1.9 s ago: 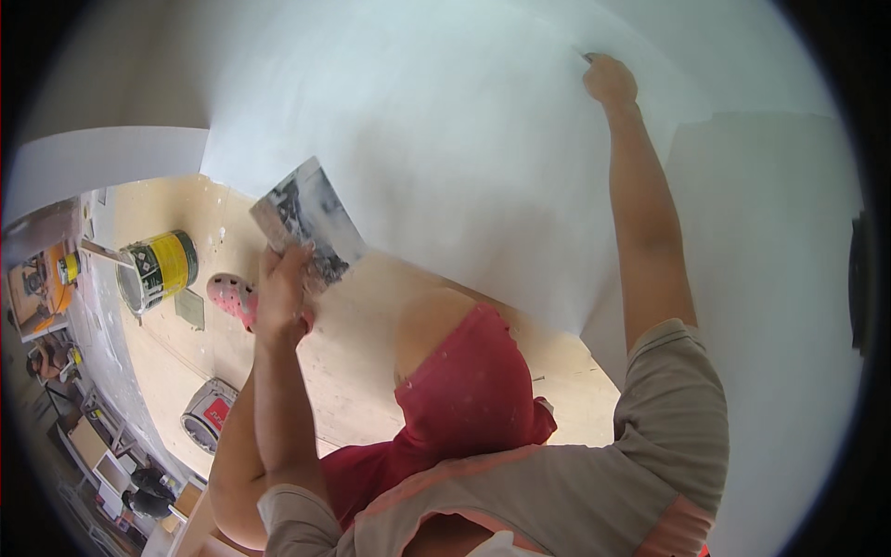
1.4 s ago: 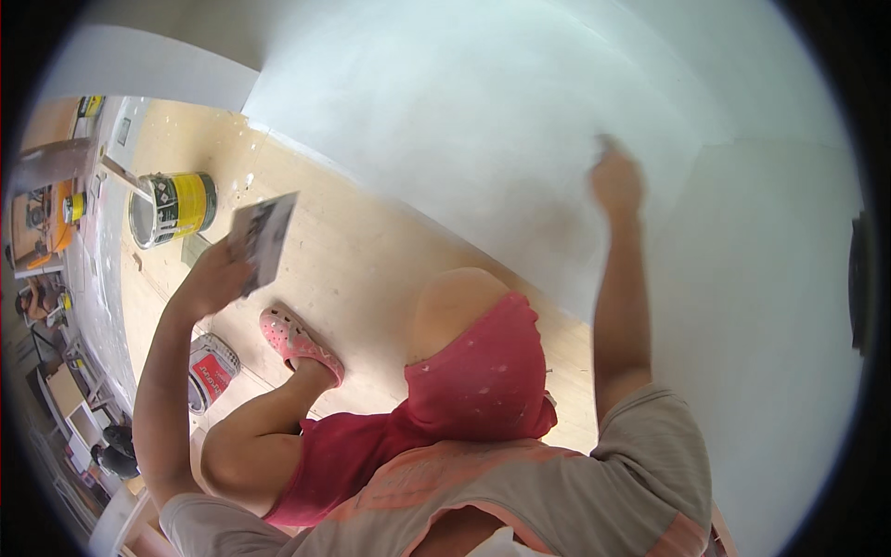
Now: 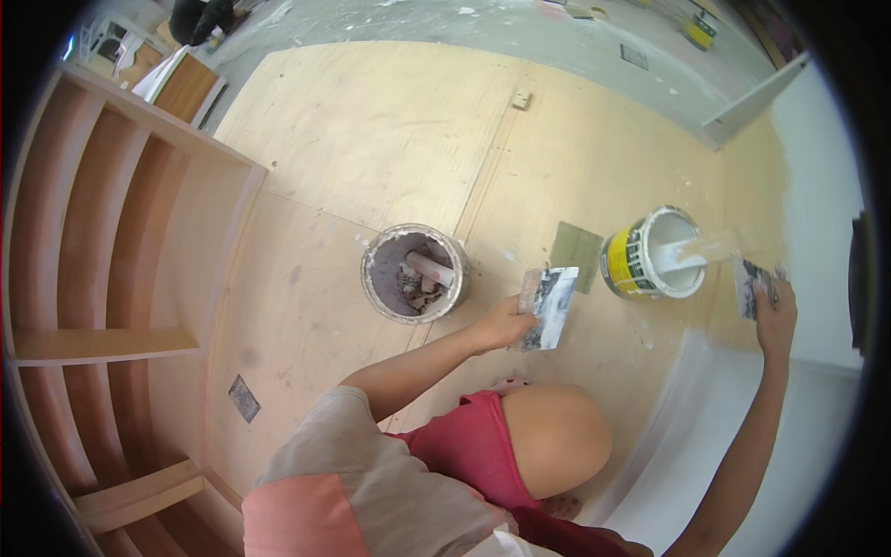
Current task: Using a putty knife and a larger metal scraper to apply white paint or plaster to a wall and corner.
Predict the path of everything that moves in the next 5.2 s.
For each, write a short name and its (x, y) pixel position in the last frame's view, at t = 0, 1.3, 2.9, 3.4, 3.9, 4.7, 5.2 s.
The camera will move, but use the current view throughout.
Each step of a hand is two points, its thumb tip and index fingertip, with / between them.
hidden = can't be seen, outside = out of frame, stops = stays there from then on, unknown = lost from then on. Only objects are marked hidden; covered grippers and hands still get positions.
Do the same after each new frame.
wide metal scraper with wooden grip: (548, 308) (654, 202) (632, 235) (649, 242) (623, 230) (702, 401) (678, 434)
smaller metal putty knife: (755, 290) (738, 219) (834, 278) (765, 239) (759, 271) (675, 431) (687, 475)
wooden stirring stick: (700, 251) (706, 238) (740, 247) (705, 246) (693, 214) stops
left hand: (538, 322)/(544, 318) (656, 217)/(645, 209) (626, 253)/(623, 222) (632, 259)/(628, 229) (602, 247)/(609, 234) (679, 405)/(695, 405) (681, 406)/(688, 431)
right hand: (762, 291)/(769, 280) (746, 219)/(748, 195) unknown

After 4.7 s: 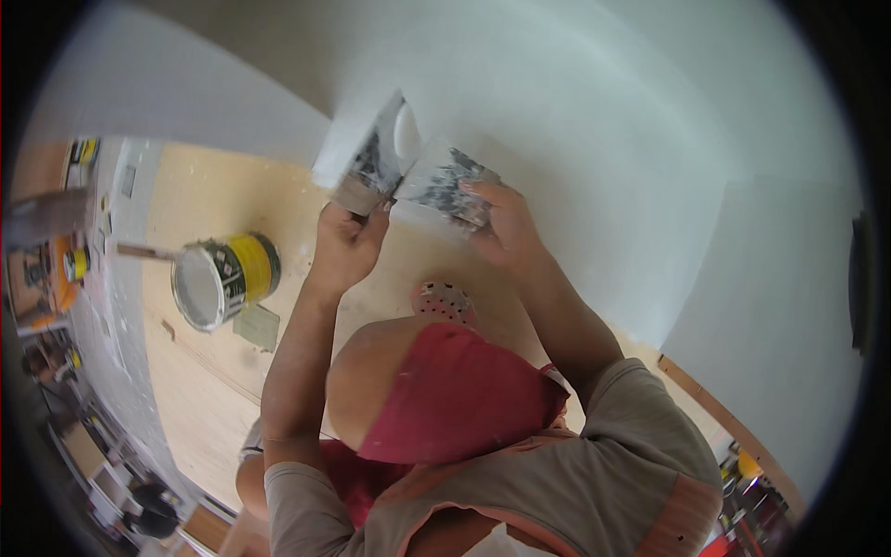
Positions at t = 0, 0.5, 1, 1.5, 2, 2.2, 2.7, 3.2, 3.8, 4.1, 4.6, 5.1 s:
wide metal scraper with wooden grip: (380, 157) (454, 180) (270, 225) (277, 247) (267, 258) (306, 230) (317, 204) (301, 202) (282, 247) (305, 228) (297, 205) (286, 225)
smaller metal putty knife: (451, 184) (549, 151) (713, 172) (696, 146) (681, 207) (672, 235) (641, 307) (666, 247) (662, 203) (659, 184) (586, 328) hidden
left hand: (379, 210)/(383, 175) (396, 189)/(451, 162) (248, 252)/(270, 239) (257, 264)/(265, 256) (250, 283)/(256, 266) (294, 255)/(306, 230) (294, 226)/(313, 202) (282, 228)/(297, 200) (273, 270)/(282, 245) (295, 247)/(307, 225) (275, 229)/(297, 206) (276, 253)/(289, 229)
right hand: (470, 183)/(458, 172) (565, 154)/(552, 134) (714, 183)/(720, 176) (709, 157)/(705, 148) (708, 160)/(694, 148) (707, 195)/(693, 183) (649, 326)/(640, 311) (671, 262)/(667, 240) (664, 145)/(654, 136) (669, 199)/(655, 187) (597, 341)/(589, 325) (644, 151)/(634, 135)

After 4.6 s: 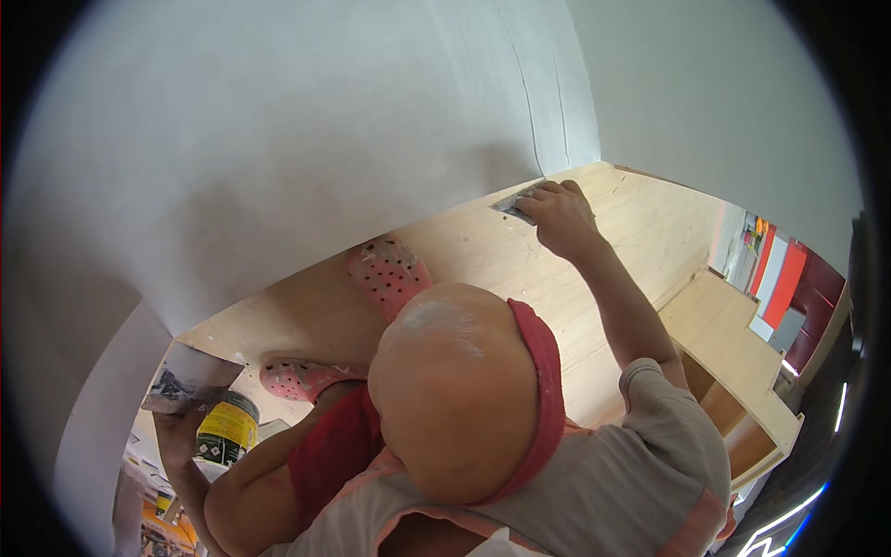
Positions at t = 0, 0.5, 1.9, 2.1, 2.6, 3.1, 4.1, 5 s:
wide metal scraper with wooden grip: (191, 382) (200, 407) (369, 154) (349, 135) (252, 238) (265, 221) (259, 248) (296, 191)
smaller metal putty knife: (519, 203) hidden (507, 159) (427, 150) (459, 98) (475, 73) outside (526, 199)
left hand: (200, 413)/(192, 382) (216, 434)/(204, 405) (355, 181)/(354, 160) (341, 178)/(344, 133) (250, 277)/(238, 229) (257, 259)/(246, 214) (257, 284)/(247, 238) (278, 236)/(282, 170)
right hand: (542, 208)/(519, 197) outside (508, 173)/(494, 154) (443, 177)/(411, 167) outside (495, 76)/(469, 72) outside (528, 225)/(508, 208)

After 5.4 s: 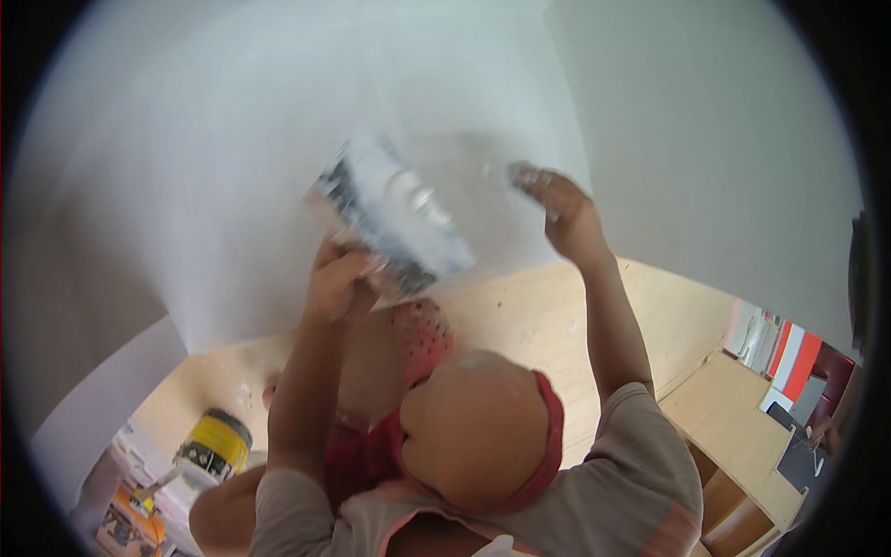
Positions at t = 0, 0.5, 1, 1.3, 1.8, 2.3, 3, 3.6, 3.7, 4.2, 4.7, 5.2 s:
wide metal scraper with wooden grip: (390, 220) (316, 258) (350, 227) (366, 219) (339, 237) (322, 286) (300, 217) (360, 204) (348, 200) (192, 437) (202, 348) (234, 269)
smaller metal putty knife: (523, 181) (553, 188) (576, 193) (598, 249) (428, 57) (401, 83) (448, 291) (409, 195) (410, 174) (370, 45) (391, 104) (408, 312)
left hand: (372, 258)/(377, 210) (312, 285)/(309, 246) (340, 265)/(346, 218) (346, 260)/(358, 208) (334, 271)/(332, 235) (322, 312)/(311, 285) (295, 244)/(294, 208) (335, 253)/(354, 191) (319, 257)/(342, 196) (204, 468)/(198, 440) (216, 388)/(215, 372) (246, 310)/(245, 291)
right hand: (558, 203)/(522, 174) (534, 4)/outside (599, 200)/(577, 190) (603, 265)/(596, 243) (446, 62)/(435, 47) (409, 79)/(402, 76) (469, 293)/(450, 291) (425, 179)/(408, 160) (429, 161)/(413, 139) (395, 41)/(381, 37) (404, 106)/(393, 105) (435, 311)/(411, 302)

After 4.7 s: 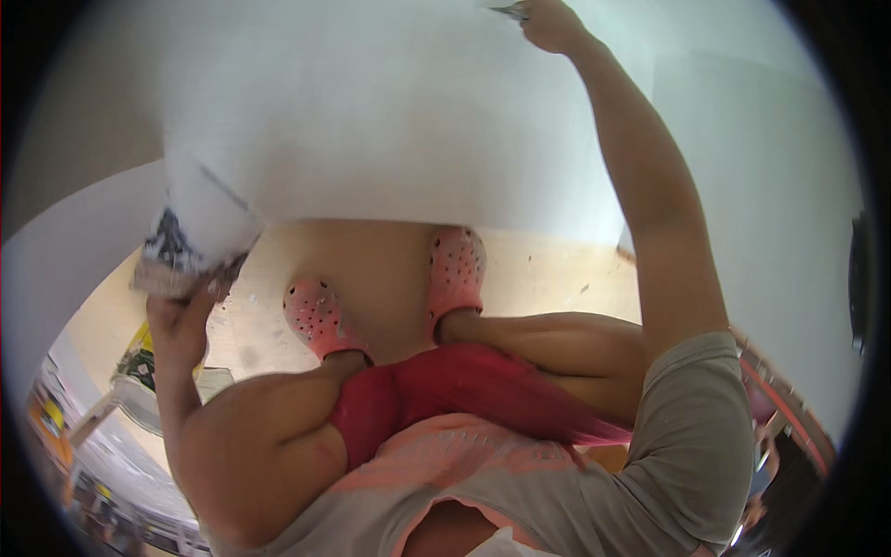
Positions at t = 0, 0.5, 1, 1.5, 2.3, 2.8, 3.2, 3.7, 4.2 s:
wide metal scraper with wooden grip: (198, 230) (273, 129) (235, 202) (236, 239) (254, 178) (225, 268) (224, 243) (254, 179) (220, 227)
smaller metal putty knife: (511, 13) (461, 236) outside (506, 2) (493, 110) (435, 50) (398, 18) (403, 204) outside
left hand: (208, 287)/(210, 264) (275, 187)/(280, 161) (237, 246)/(240, 224) (240, 283)/(238, 263) (254, 222)/(251, 182) (235, 322)/(226, 279) (231, 294)/(220, 252) (245, 233)/(251, 177) (213, 282)/(214, 214)
right hand: (526, 22)/(511, 15) (491, 245)/(468, 226) outside outside (503, 122)/(489, 94) outside (419, 24)/(403, 17) (401, 237)/(380, 200) outside

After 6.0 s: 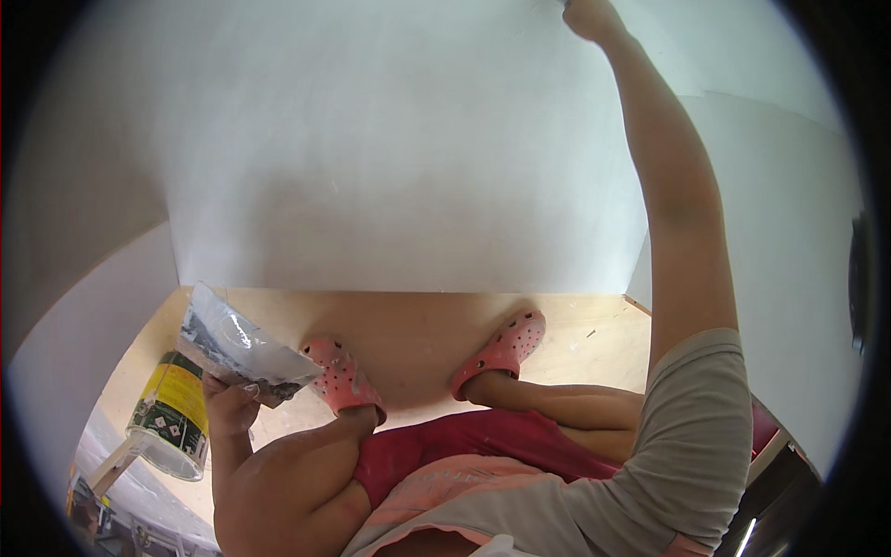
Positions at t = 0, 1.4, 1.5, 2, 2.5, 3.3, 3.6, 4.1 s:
wide metal scraper with wooden grip: (245, 344) (249, 328) (251, 335) (255, 305) (231, 354) (214, 369) stops
smaller metal putty knife: (564, 4) (561, 16) (576, 10) (522, 268) (548, 26) (578, 22) (561, 13) (609, 38)
left hand: (256, 386)/(243, 329) (248, 372)/(243, 310) (248, 380)/(242, 321) (248, 354)/(248, 296) (240, 399)/(225, 333) (224, 410)/(212, 354) stops
right hand: (606, 9)/outside (595, 47)/(569, 15) (598, 33)/(571, 6) (534, 277)/(518, 261) (565, 36)/(564, 31) (596, 32)/(594, 27) (585, 18)/(586, 16) (631, 45)/(628, 41)

